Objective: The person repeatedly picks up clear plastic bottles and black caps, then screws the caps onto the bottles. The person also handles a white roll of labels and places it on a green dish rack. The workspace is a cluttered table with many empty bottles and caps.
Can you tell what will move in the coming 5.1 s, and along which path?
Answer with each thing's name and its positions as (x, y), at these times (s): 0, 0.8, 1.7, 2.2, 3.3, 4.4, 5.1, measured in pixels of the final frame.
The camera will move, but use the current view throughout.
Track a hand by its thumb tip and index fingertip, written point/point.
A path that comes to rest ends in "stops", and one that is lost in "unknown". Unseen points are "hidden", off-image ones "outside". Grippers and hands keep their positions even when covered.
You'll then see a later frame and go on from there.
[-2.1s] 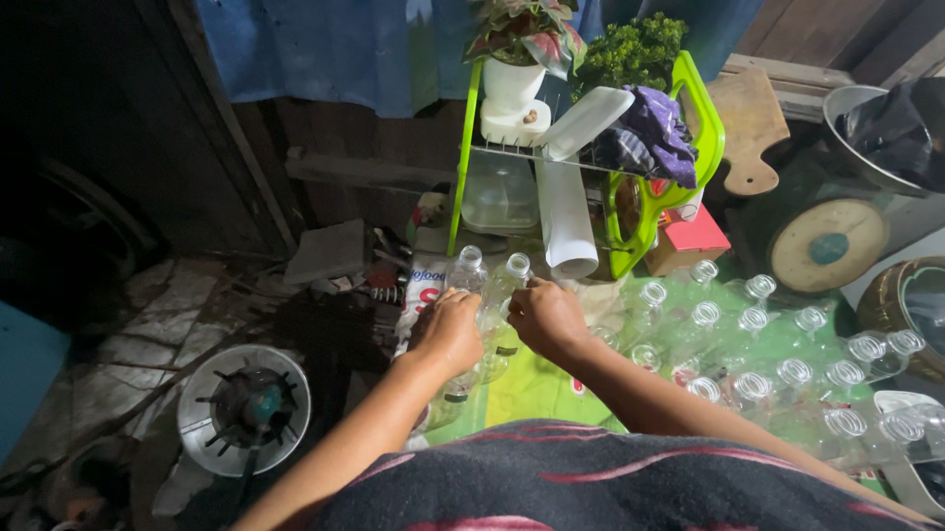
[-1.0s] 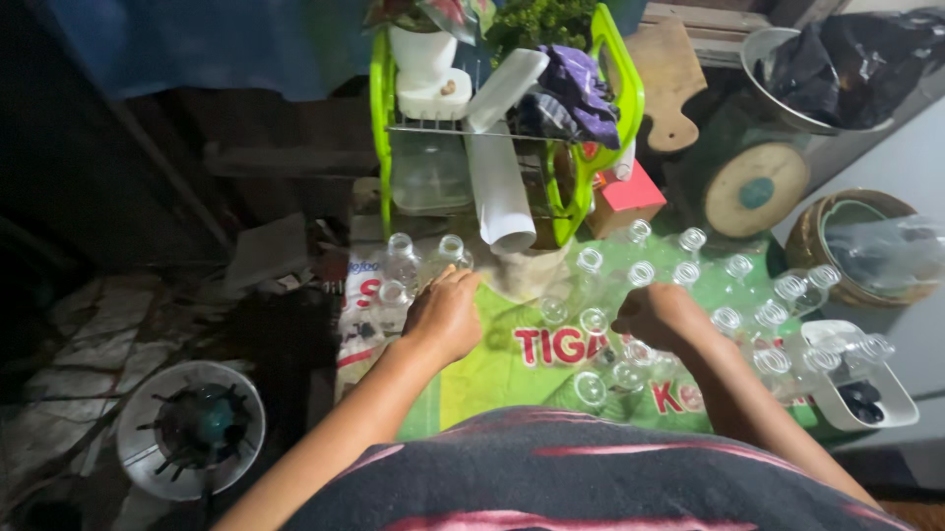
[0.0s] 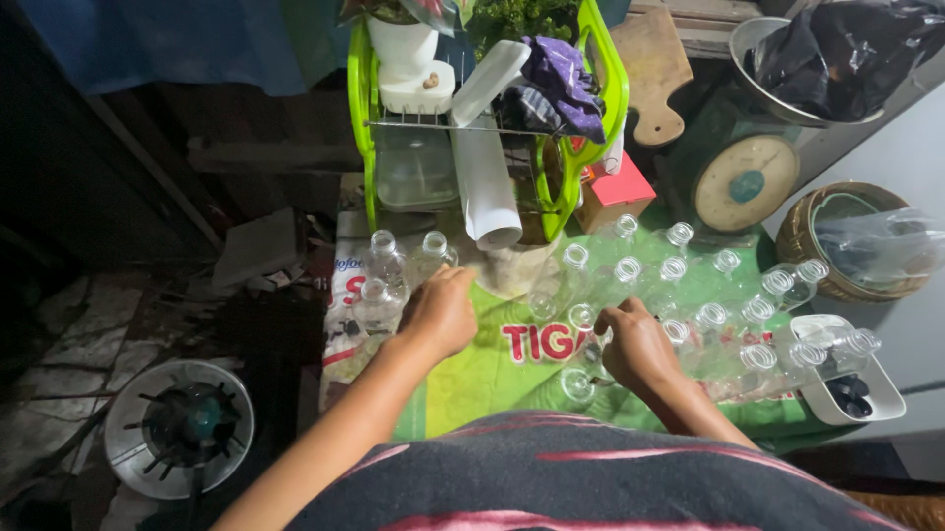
clear plastic bottle: (589, 363) (462, 372) (440, 367) (441, 367) hidden hidden hidden
left hand: (462, 298)/(472, 273) (415, 302)/(422, 278) (410, 316)/(418, 295) (415, 313)/(424, 291) (520, 311)/(531, 286) (526, 314)/(534, 293) (511, 317)/(518, 296)
right hand: (621, 343)/(598, 329) (482, 345)/(477, 340) (447, 360)/(445, 354) (442, 361)/(445, 352) (582, 278)/(587, 253) (574, 294)/(555, 274) (554, 286)/(550, 271)

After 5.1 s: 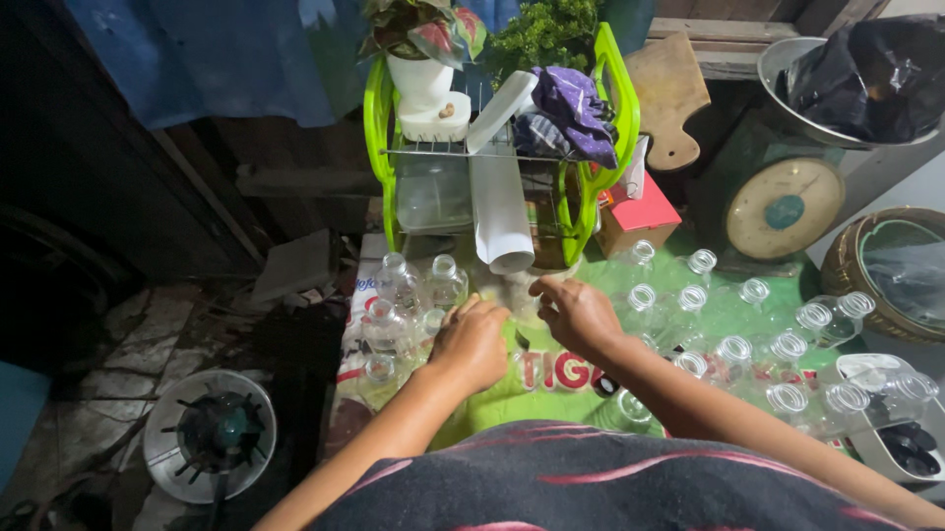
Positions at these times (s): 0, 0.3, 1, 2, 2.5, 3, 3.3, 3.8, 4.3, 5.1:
clear plastic bottle: (527, 313) (512, 303) (487, 289) stops
clear plastic bottle: (628, 313) (628, 313) (628, 313) (628, 313) (628, 313) (628, 313) (628, 313) (611, 324) (606, 323) (562, 313)
left hand: (495, 338)/(504, 317) (483, 328)/(481, 300) (460, 317)/(458, 289) (470, 324)/(470, 296) (485, 343)/(488, 312) (494, 361)/(502, 326) (499, 368)/(506, 334) (485, 354)/(491, 321) (484, 355)/(488, 323) (511, 355)/(500, 306)
right hand: (543, 308)/(539, 293) (527, 278)/(530, 266) (503, 274)/(497, 257) (506, 280)/(494, 262) (515, 326)/(508, 304) (544, 374)/(544, 359) (582, 373)/(584, 352) (610, 323)/(625, 290) (608, 336)/(614, 311) (590, 306)/(587, 284)

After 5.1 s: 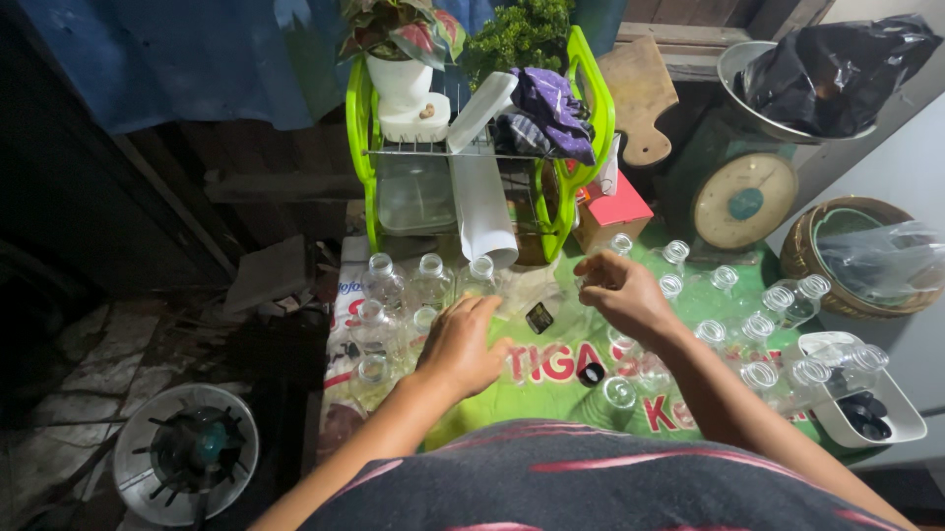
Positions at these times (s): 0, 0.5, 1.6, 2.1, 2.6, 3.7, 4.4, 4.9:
clear plastic bottle: (554, 304) (529, 303) (486, 327) stops
left hand: (510, 343)/(497, 297) (539, 352)/(501, 268) (443, 351)/(436, 309) (436, 353)/(435, 315) (442, 353)/(441, 313) (475, 334)/(475, 297) (531, 346)/(538, 309) (517, 349)/(523, 312)
right hand: (582, 294)/(577, 274) (550, 274)/(550, 245) (493, 318)/(496, 287) (485, 327)/(478, 295) (484, 329)/(473, 296) (535, 327)/(535, 300) (650, 354)/(660, 343) (638, 369)/(646, 357)

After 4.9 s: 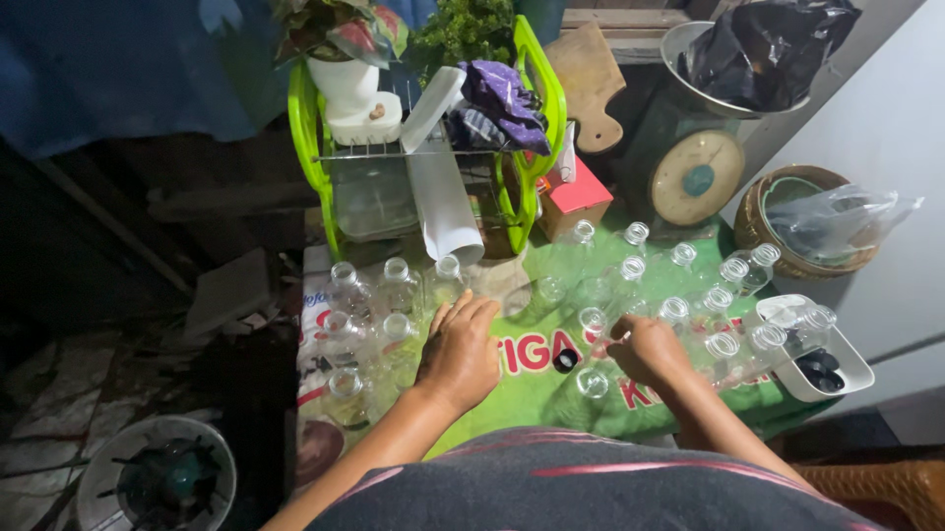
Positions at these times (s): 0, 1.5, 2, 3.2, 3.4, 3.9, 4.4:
clear plastic bottle: (605, 363) (494, 379) (479, 364) (463, 382) (461, 383) (452, 384) (452, 384)
left hand: (491, 342)/(494, 304) (445, 341)/(442, 307) (439, 343)/(437, 313) (415, 350)/(416, 326) (411, 353)/(415, 330) (412, 365)/(422, 338) (483, 366)/(488, 326)
right hand: (612, 348)/(618, 336) (515, 356)/(501, 349) (487, 359)/(498, 317) (490, 365)/(466, 357) (489, 364)/(461, 358) (496, 356)/(469, 337) (559, 375)/(553, 354)

